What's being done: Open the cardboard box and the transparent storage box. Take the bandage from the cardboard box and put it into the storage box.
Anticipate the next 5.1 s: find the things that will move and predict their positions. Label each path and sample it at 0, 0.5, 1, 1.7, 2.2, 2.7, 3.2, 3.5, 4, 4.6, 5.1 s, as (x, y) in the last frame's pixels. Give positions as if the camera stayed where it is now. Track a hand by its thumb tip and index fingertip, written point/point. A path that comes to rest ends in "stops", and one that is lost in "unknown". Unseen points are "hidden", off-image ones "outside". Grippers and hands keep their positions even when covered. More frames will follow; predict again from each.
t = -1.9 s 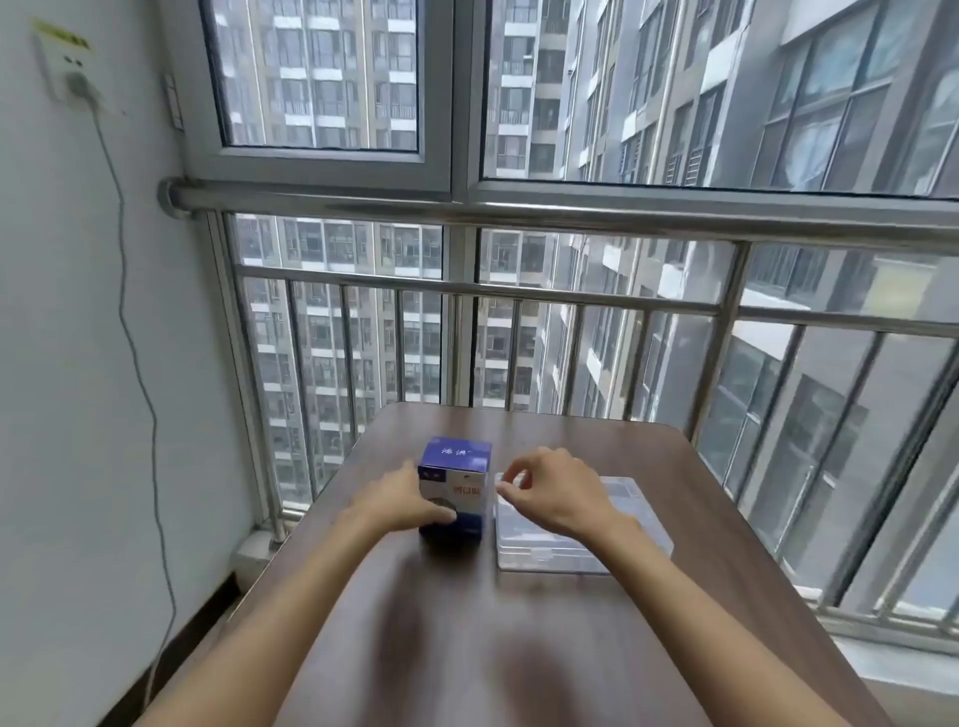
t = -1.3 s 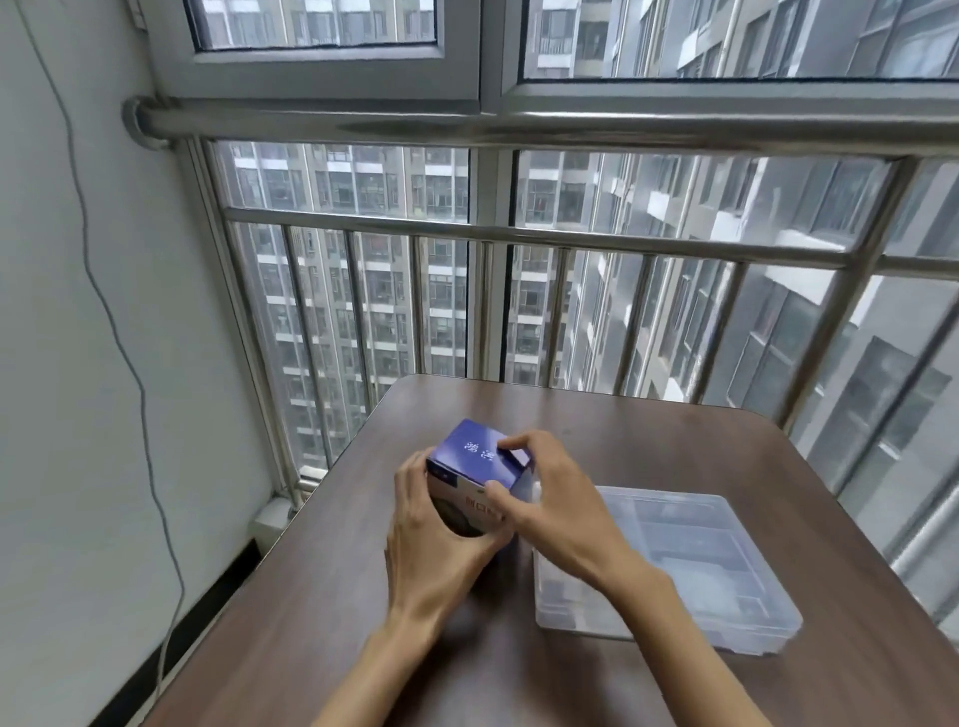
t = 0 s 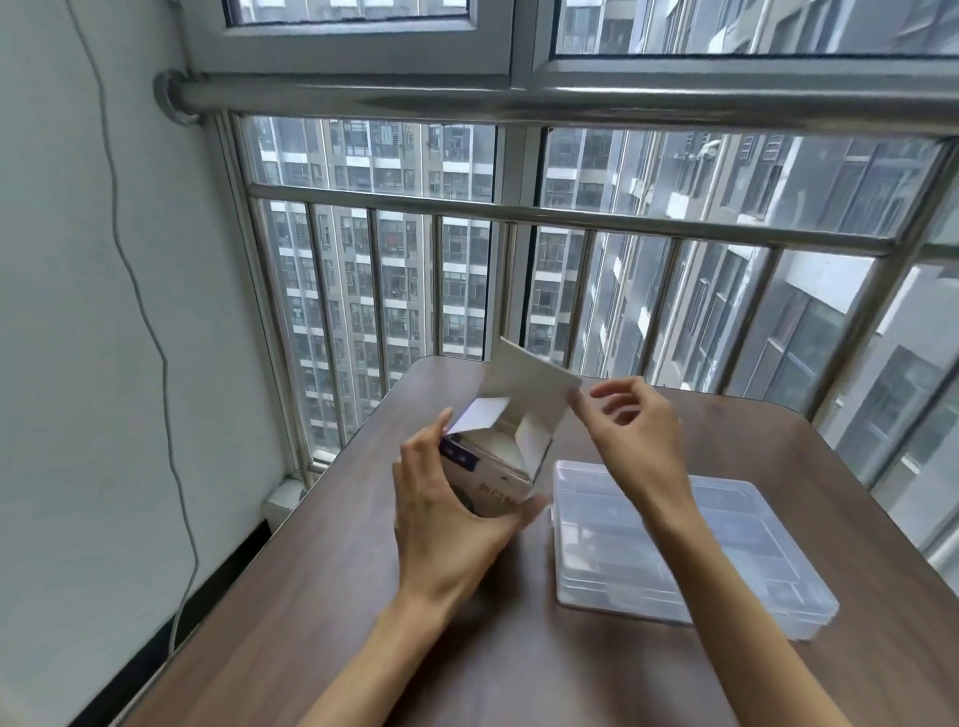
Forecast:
blue and white cardboard bandage box: (494, 457) (493, 485) (488, 471) (488, 471) (488, 471) (488, 471) (488, 471) (485, 477) (482, 473) (483, 462) (483, 462)
transparent plastic storage box: (686, 546) (686, 546) (686, 546) (683, 548) (697, 567) (681, 560) (684, 576) stops
bunch of green and white bandages: hidden hidden hidden hidden hidden hidden hidden hidden (469, 414) (639, 472) (618, 449)
left hand: (549, 496)/(456, 407) (416, 441)/(452, 447) (543, 451)/(527, 432) (583, 558)/(583, 570) (611, 610)/(617, 502) (578, 545)/(571, 492) (504, 468)/(408, 407) (493, 495)/(466, 432) (495, 486)/(459, 434) (585, 496)/(572, 498) (609, 419)/(640, 430)
right hand: (570, 385)/(588, 395) (546, 395)/(536, 398) (680, 475)/(683, 484) (751, 575)/(743, 619) (772, 568)/(757, 599) (704, 464)/(705, 438) (591, 406)/(583, 380) (485, 440)/(458, 412) (466, 405)/(464, 403) (631, 466)/(614, 465) (614, 432)/(613, 446)

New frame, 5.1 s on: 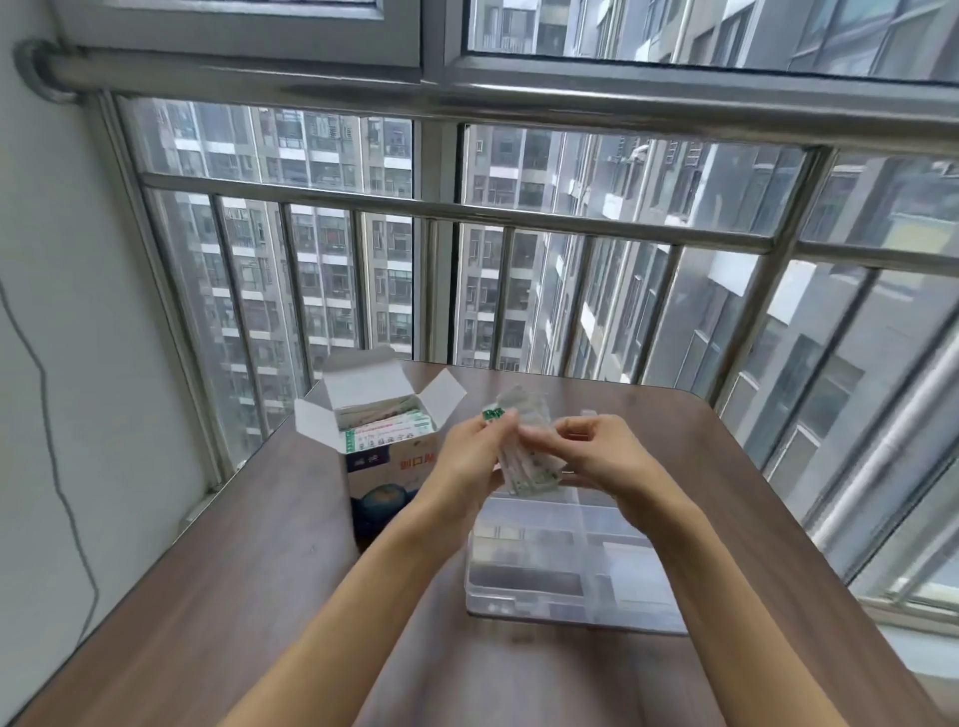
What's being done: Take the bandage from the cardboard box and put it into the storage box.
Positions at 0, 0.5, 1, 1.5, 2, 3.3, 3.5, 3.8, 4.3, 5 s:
bunch of green and white bandages: (523, 442) (506, 447) (476, 437) (473, 474) (459, 488) (446, 488) (447, 492) (451, 490) (457, 489) (453, 507)
left hand: (514, 413)/(543, 422) (491, 425)/(516, 428) (475, 395)/(491, 418) (465, 434)/(492, 441) (460, 456)/(468, 448) (459, 470)/(462, 454) (457, 471)/(464, 459) (465, 470)/(469, 464) (459, 471)/(472, 465) (473, 473)/(480, 471)
right hand: (517, 425)/(519, 439) (543, 397)/(520, 375) (527, 470)/(521, 459) (549, 508)/(518, 515) (546, 471)/(511, 477) (519, 518)/(531, 507) (515, 506)/(512, 501) (486, 475)/(482, 463) (471, 482)/(473, 473) (489, 471)/(474, 463)

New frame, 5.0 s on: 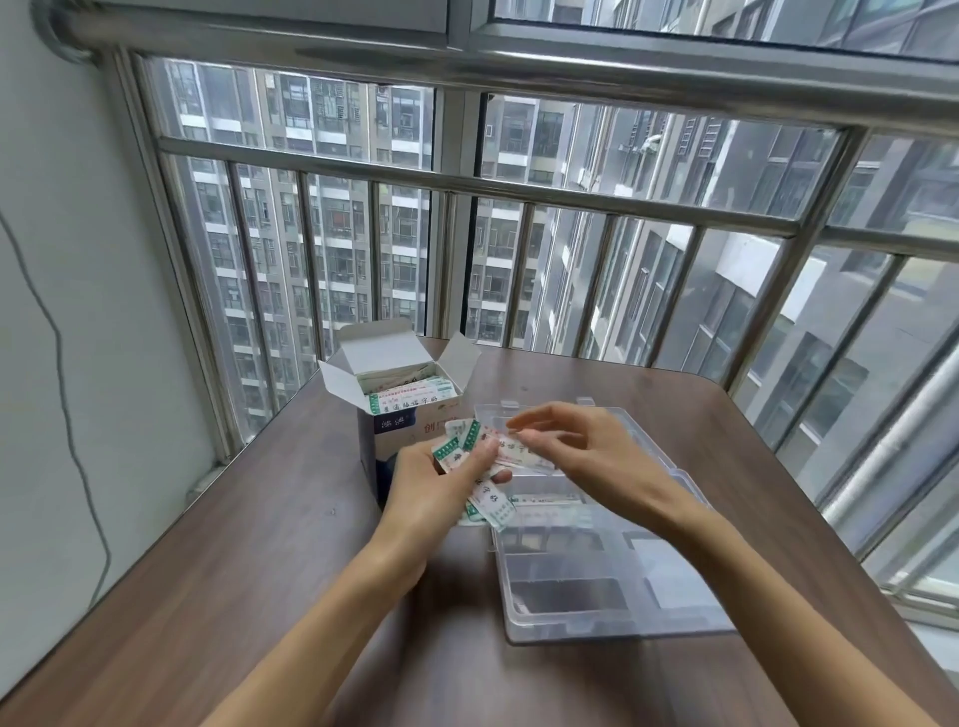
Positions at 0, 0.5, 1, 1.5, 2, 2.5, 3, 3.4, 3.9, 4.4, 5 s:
bunch of green and white bandages: (478, 471) (451, 476) (468, 453) (500, 432) (494, 443) (549, 482) (540, 512) stops
left hand: (497, 440)/(504, 439) (451, 412)/(470, 436) (460, 430)/(484, 409) (487, 432)/(500, 412) (488, 436)/(487, 424) (447, 415)/(463, 391) (449, 409)/(465, 390) (498, 441)/(525, 428) (515, 482)/(496, 486) (518, 486)/(509, 482) (357, 397)/(334, 359)
right hand: (514, 437)/(498, 430) (532, 491)/(517, 484) (499, 429)/(518, 447) (508, 435)/(491, 450) (504, 438)/(497, 429) (548, 470)/(538, 457) (531, 492)/(546, 475) (522, 440)/(507, 432) (547, 484)/(541, 467) (544, 502)/(567, 485) (403, 397)/(398, 394)

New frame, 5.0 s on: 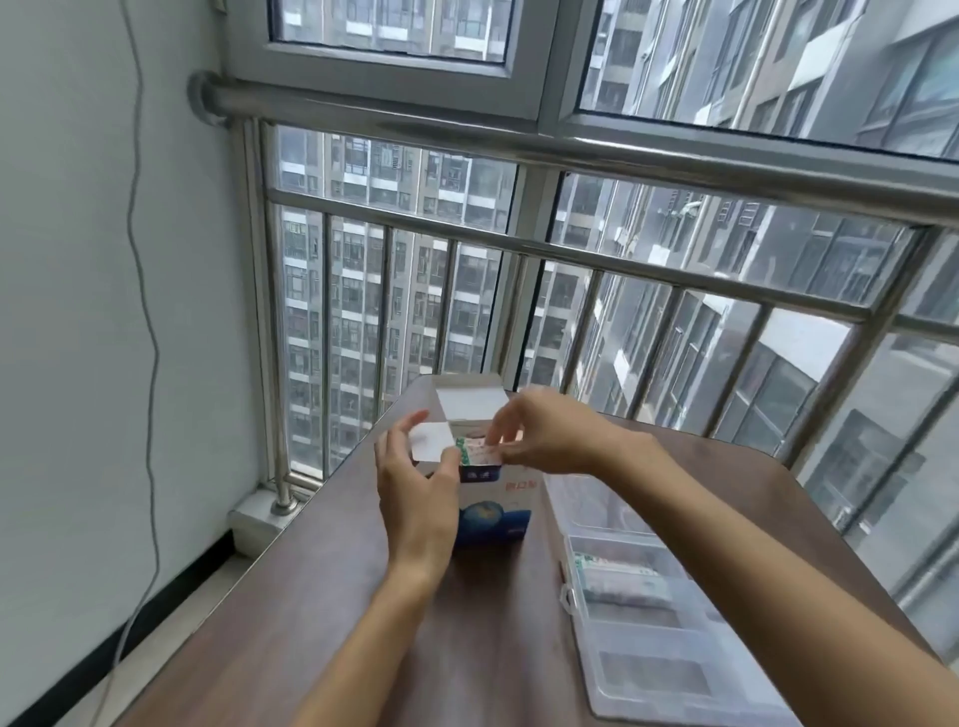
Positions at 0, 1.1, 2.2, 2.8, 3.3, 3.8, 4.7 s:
bunch of green and white bandages: (478, 450) (504, 402) (613, 521) (608, 521) (654, 497) (611, 560) (630, 588)
left hand: (447, 445)/(430, 407) (452, 429)/(426, 401) (607, 516)/(627, 515) (607, 521)/(603, 505) (567, 498)/(588, 491) (546, 488)/(570, 482) (572, 492)/(585, 485)
right hand: (488, 448)/(481, 444) (505, 390)/(493, 374) (607, 524)/(601, 520) (616, 533)/(609, 522) (657, 500)/(634, 487) (598, 554)/(590, 546) (580, 515)/(577, 513)

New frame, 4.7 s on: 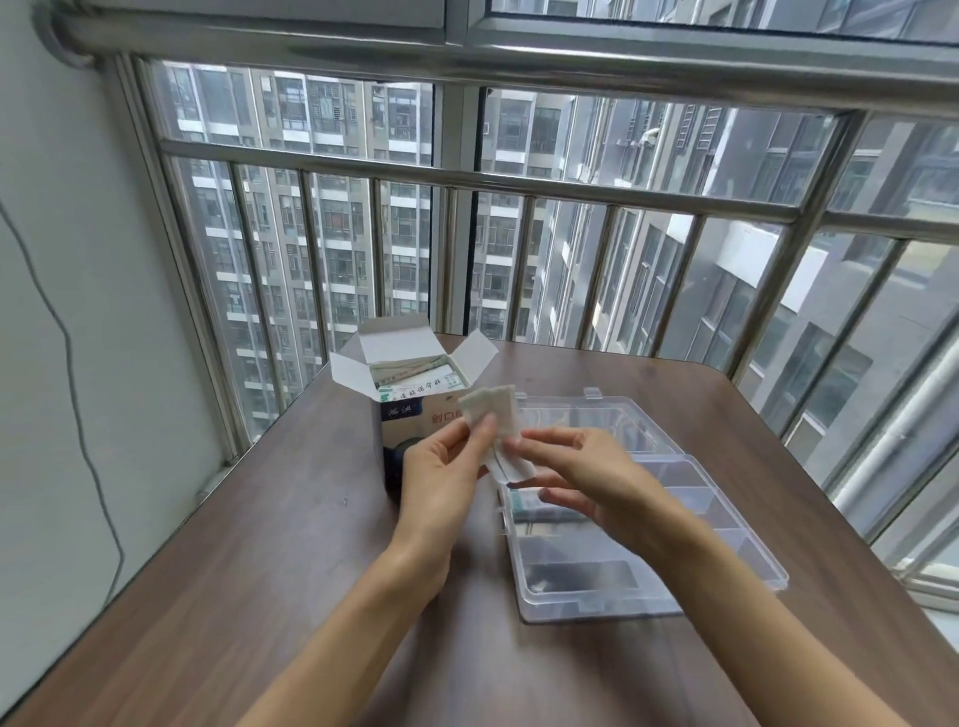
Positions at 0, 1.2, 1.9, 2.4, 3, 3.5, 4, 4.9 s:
bunch of green and white bandages: hidden hidden hidden (429, 395) (490, 368) (536, 422) (546, 413) (462, 414)
left hand: (495, 419)/(510, 411) (549, 450)/(554, 438) (406, 393)/(379, 366) (398, 406)/(397, 398) (413, 372)/(404, 346) (544, 418)/(538, 404) (541, 407)/(543, 403) (459, 398)/(465, 397)
right hand: (502, 440)/(502, 439) (546, 473)/(546, 464) (485, 364)/(474, 360) (429, 401)/(420, 390) (488, 372)/(473, 368) (537, 429)/(533, 424) (561, 411)/(553, 406) (568, 467)/(530, 458)

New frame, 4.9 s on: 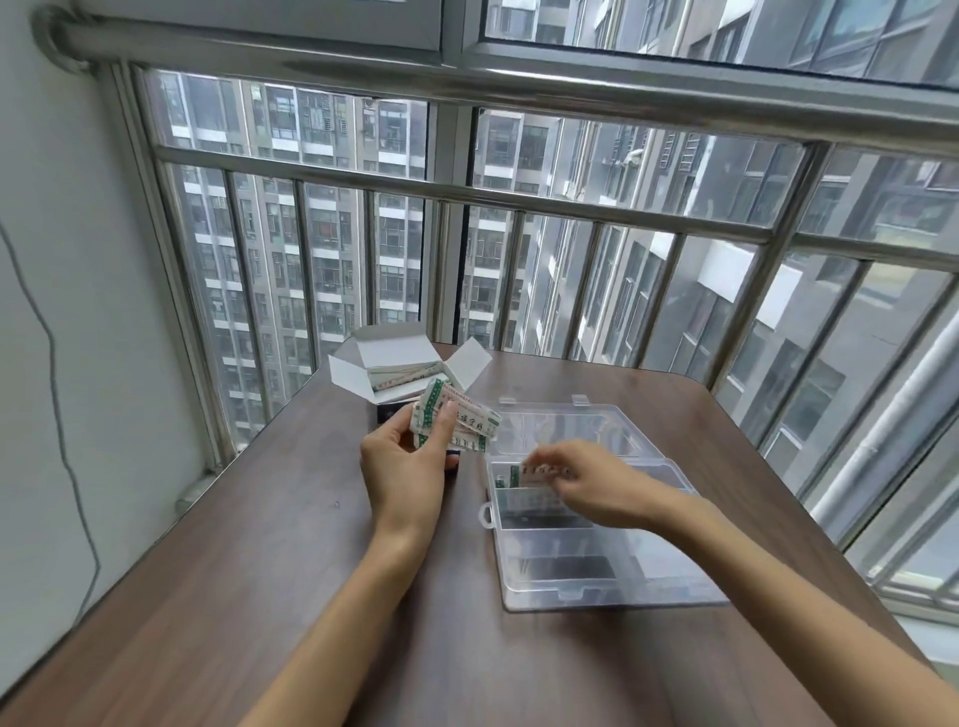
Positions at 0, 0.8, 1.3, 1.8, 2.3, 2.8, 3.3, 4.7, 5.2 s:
bunch of green and white bandages: (454, 418) (464, 427) (511, 436) (541, 423) (529, 479) (533, 487) (544, 493) stops
left hand: (451, 403)/(457, 401) (460, 409)/(466, 408) (506, 435)/(504, 419) (503, 432)/(506, 411) (498, 452)/(507, 441) (528, 459)/(506, 462) (523, 480)/(510, 485) stops
right hand: (555, 471)/(518, 462) (527, 435)/(541, 433) (534, 439)/(530, 432) (551, 434)/(550, 407) (536, 469)/(516, 469) (541, 480)/(539, 477) (570, 469)/(593, 486) (589, 484)/(593, 501) (547, 479)/(555, 467)

